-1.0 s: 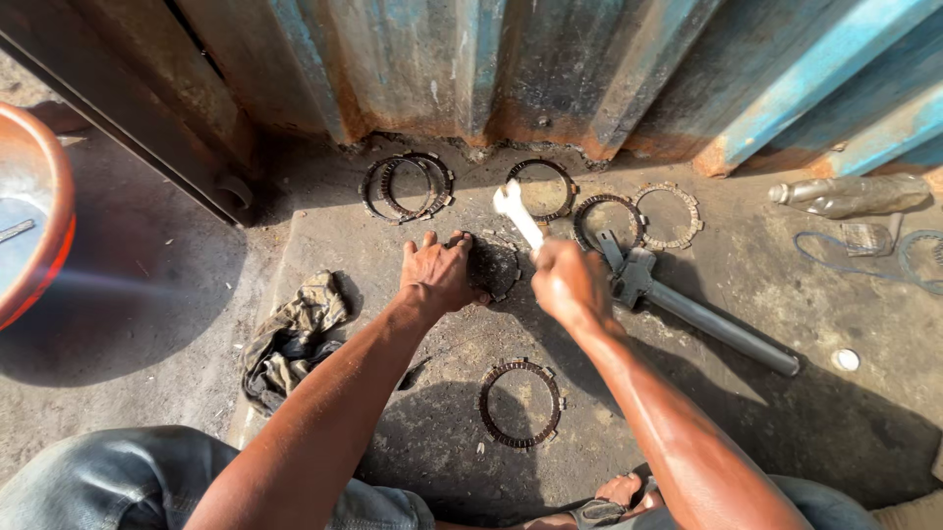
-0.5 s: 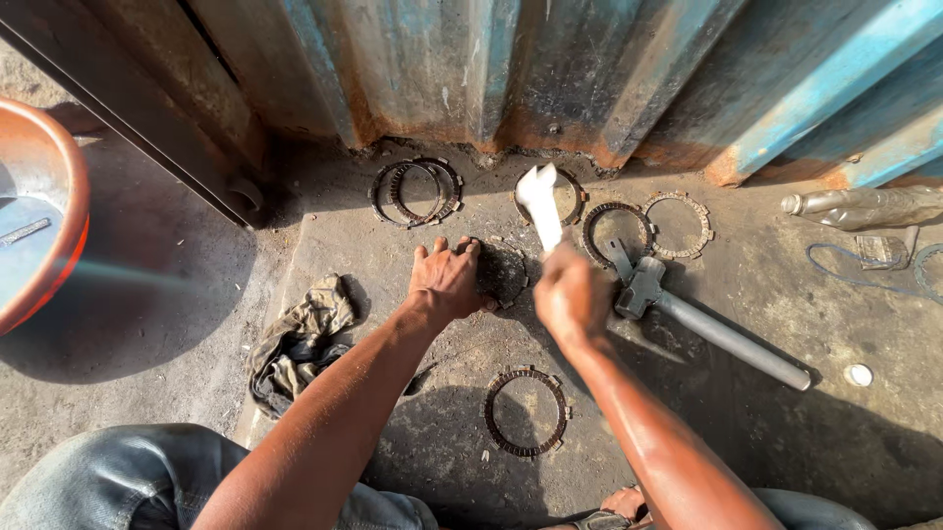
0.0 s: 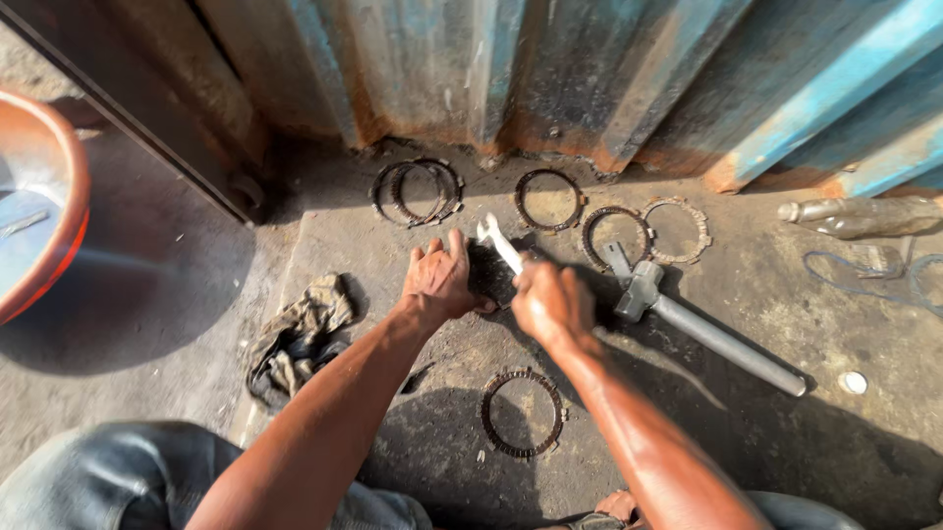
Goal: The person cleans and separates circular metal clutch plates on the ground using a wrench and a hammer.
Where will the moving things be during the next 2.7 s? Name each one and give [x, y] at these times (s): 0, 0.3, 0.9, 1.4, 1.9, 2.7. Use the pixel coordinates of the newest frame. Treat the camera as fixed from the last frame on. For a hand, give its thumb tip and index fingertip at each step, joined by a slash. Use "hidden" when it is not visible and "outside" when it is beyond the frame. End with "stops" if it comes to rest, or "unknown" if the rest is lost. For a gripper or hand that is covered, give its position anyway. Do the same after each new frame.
silver open-end wrench: [505, 249] [497, 263] [538, 223] [509, 245] [564, 200] [567, 204]
right hand: [538, 274]/[535, 265] [530, 280]/[527, 276] [542, 273]/[539, 269] [538, 271]/[531, 274] [547, 267]/[541, 264] [567, 252]/[578, 222]

